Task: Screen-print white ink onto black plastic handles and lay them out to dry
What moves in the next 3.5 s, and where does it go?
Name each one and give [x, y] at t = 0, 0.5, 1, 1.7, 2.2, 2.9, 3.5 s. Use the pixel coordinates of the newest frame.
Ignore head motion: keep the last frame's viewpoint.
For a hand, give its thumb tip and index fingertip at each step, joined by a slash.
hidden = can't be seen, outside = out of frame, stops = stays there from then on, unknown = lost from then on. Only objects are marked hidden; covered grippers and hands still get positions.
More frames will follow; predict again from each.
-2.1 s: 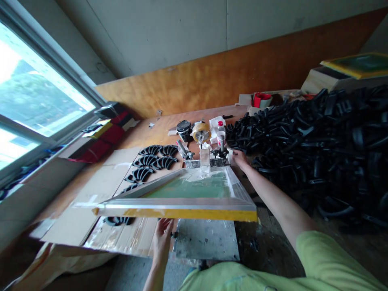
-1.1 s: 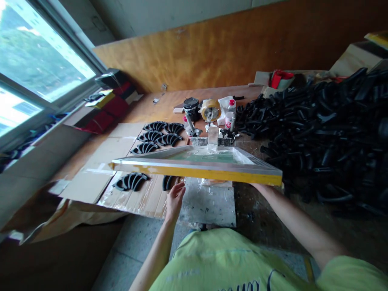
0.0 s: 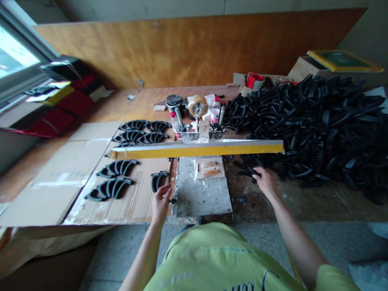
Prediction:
yellow-edged screen printing frame: [201, 148] [201, 148] [202, 173] [199, 183] [201, 183] [200, 144] [207, 147]
black plastic handle: [247, 172] [204, 168] hidden hidden hidden [207, 167] [190, 180]
ink-covered squeegee: [204, 129] [204, 129] [204, 129] [200, 164] [198, 167] [203, 128] [203, 128]
left hand: [172, 188]/[171, 185] [173, 178]/[172, 175] [154, 163]/[168, 164] [178, 184]/[178, 177] [178, 184]/[178, 178] [153, 147]/[163, 142] [189, 182]/[193, 185]
right hand: [253, 175]/[251, 170] [210, 170]/[204, 167] [231, 149]/[228, 144] [205, 159]/[203, 159] [204, 170]/[201, 172] [225, 152]/[225, 151] [192, 196]/[192, 193]

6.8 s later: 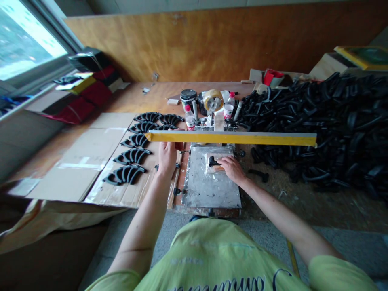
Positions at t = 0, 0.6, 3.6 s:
black plastic handle: [216, 163] [214, 161] [203, 183]
left hand: [172, 131]/[181, 139] [200, 162]/[202, 166] [229, 175]/[215, 158]
right hand: [221, 166]/[216, 163] [220, 166]/[213, 163] [233, 174]/[232, 161]

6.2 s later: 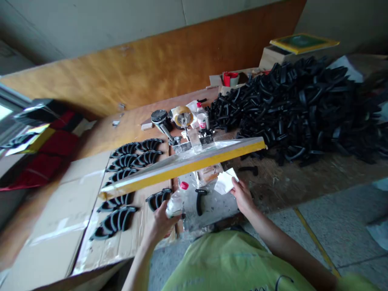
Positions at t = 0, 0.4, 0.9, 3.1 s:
clear bottle with red cap: [175, 203] [211, 198] [216, 193] [165, 139]
white wiping cloth: [226, 182] [226, 185] [233, 181] [221, 189]
left hand: [180, 215]/[176, 205] [205, 209]/[203, 197] [207, 202]/[206, 192] unknown
right hand: [233, 178]/[229, 178] [233, 183]/[227, 183] [241, 179]/[235, 179] [218, 187]/[217, 187]

